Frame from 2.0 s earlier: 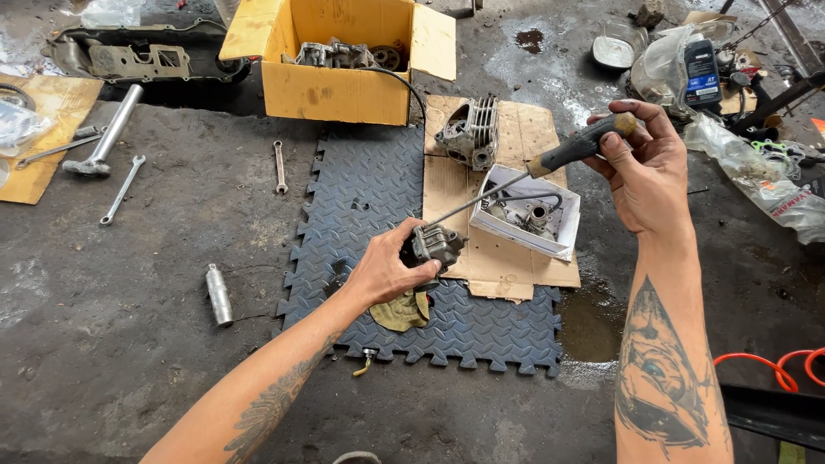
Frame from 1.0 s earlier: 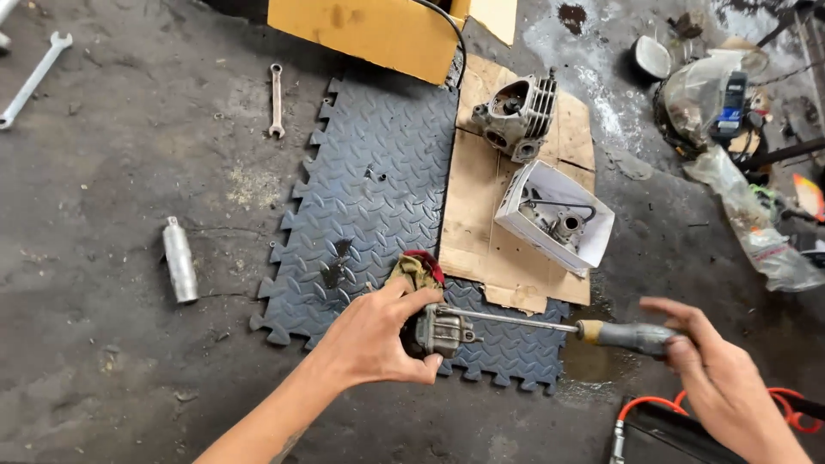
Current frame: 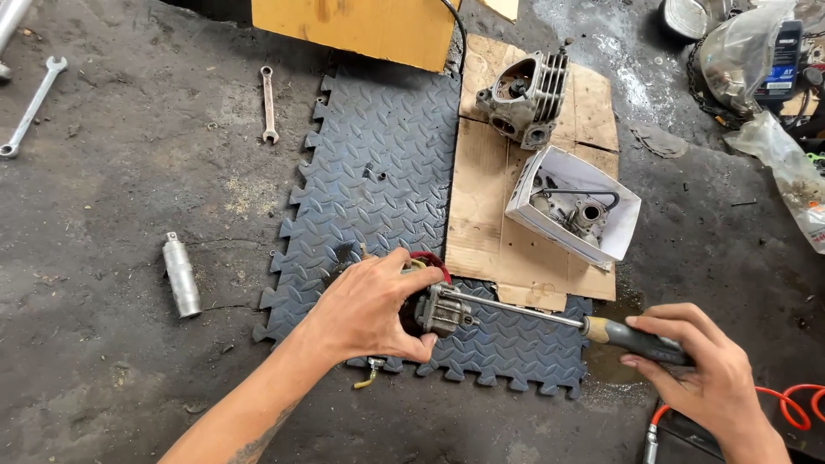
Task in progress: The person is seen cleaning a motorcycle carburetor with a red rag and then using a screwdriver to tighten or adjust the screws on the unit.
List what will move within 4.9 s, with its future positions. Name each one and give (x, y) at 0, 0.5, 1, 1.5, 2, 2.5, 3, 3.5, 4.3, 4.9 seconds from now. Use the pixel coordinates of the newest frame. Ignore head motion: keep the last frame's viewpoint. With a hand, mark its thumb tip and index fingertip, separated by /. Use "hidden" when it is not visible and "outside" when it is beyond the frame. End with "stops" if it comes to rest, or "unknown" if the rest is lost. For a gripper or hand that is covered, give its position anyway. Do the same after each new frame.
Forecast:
metal motorcycle carburetor: (436, 309) (440, 327) (433, 321) (471, 347) (455, 331) (386, 262) (395, 254) (393, 257) (404, 271) (402, 277)
long screwdriver with black and yellow handle: (577, 325) (574, 354) (579, 361) (531, 280) (518, 289) (490, 375) (517, 347) (514, 345) (525, 362) (520, 366)
left hand: (428, 340)/(443, 274) (433, 358)/(445, 296) (428, 364)/(431, 289) (452, 346)/(463, 341) (447, 308)/(452, 287) (361, 236)/(390, 219) (369, 225)/(393, 207) (372, 230)/(389, 211) (403, 252)/(401, 237) (396, 256)/(399, 243)
right hand: (626, 359)/(635, 324) (629, 348)/(611, 387) (646, 380)/(595, 397) (489, 365)/(513, 345) (461, 370)/(481, 314) (523, 402)/(516, 384) (548, 377)/(547, 358) (547, 377)/(545, 356) (545, 398)/(561, 385) (539, 408)/(558, 388)

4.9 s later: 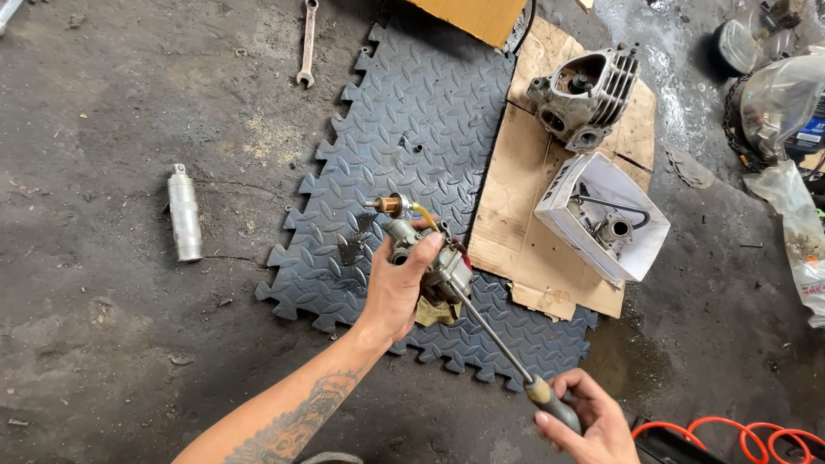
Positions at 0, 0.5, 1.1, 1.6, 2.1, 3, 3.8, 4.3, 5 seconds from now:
metal motorcycle carburetor: (433, 262) (433, 264) (430, 272) (433, 272) (435, 273) (437, 281) (449, 265) (445, 274) (453, 275)
long screwdriver with black and yellow handle: (522, 370) (522, 371) (514, 385) (519, 376) (526, 371) (522, 393) (533, 382) (533, 388) (532, 393)
left hand: (434, 239)/(432, 225) (434, 243)/(428, 231) (430, 253)/(431, 234) (433, 251)/(430, 235) (436, 253)/(428, 237) (440, 264)/(436, 242) (463, 256)/(454, 228) (460, 266)/(448, 236) (467, 267)/(455, 230)
right hand: (535, 414)/(557, 398) (548, 401)/(542, 399) (541, 438)/(524, 407) (538, 413)/(545, 404) (550, 401)/(562, 386) (549, 426)/(541, 428) (551, 417)/(550, 384) (550, 424)/(551, 388) (554, 433)/(548, 394)

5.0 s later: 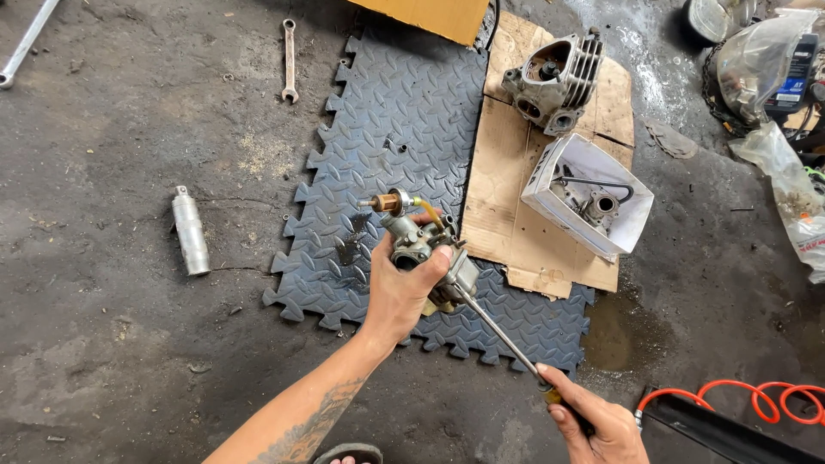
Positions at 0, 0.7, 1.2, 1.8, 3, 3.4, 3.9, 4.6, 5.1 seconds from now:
metal motorcycle carburetor: (438, 260) (436, 263) (423, 234) (406, 252) (410, 257) (411, 263) (411, 264) (399, 265) (401, 274)
long screwdriver with black and yellow handle: (531, 369) (525, 370) (531, 372) (516, 359) (524, 351) (517, 360) (516, 369) (517, 361) (515, 374)
left hand: (448, 250)/(438, 219) (447, 254)/(438, 226) (407, 216)/(414, 207) (388, 224)/(408, 224) (393, 232)/(404, 224) (410, 254)/(409, 227) (416, 266)/(412, 239) (399, 262)/(392, 232) (410, 272)/(408, 234)
right hand: (555, 404)/(546, 367) (546, 401)/(529, 367) (554, 397)/(536, 366) (537, 392)/(537, 348) (544, 383)/(547, 344) (534, 395)/(536, 352) (530, 404)/(532, 365) (542, 396)/(541, 360) (545, 404)/(529, 375)

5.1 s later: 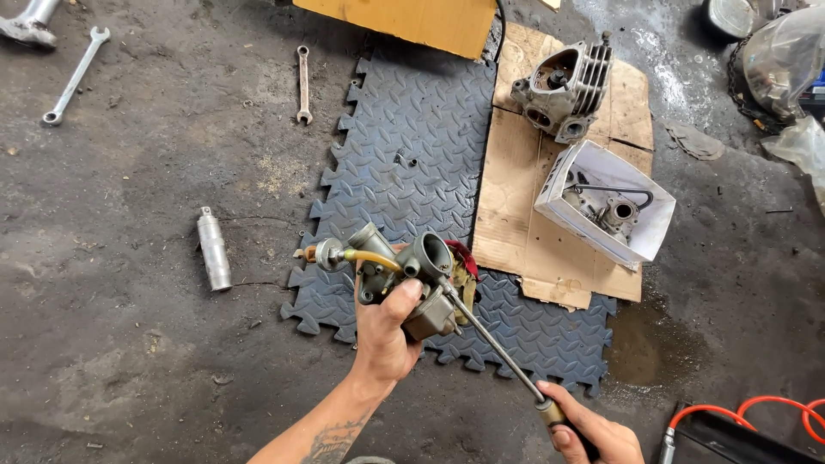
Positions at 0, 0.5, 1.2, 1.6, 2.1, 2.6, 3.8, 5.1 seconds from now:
metal motorcycle carburetor: (409, 286) (406, 289) (412, 298) (414, 296) (422, 274) (407, 255) (386, 242) (396, 271)
long screwdriver with black and yellow handle: (530, 387) (529, 376) (533, 387) (532, 379) (544, 361) (518, 375) (530, 338) (530, 355)
left hand: (417, 284)/(415, 247) (405, 287)/(395, 260) (415, 300)/(405, 267) (420, 299)/(407, 267) (412, 268)/(402, 231) (379, 232)/(412, 221) (350, 222)/(382, 209) (355, 261)/(390, 221)
right hand: (562, 418)/(545, 388) (547, 406)/(543, 377) (557, 413)/(550, 390) (559, 406)/(545, 383) (560, 384)/(538, 382) (539, 402)/(529, 391) (549, 379)/(551, 345) (552, 389)/(559, 351)

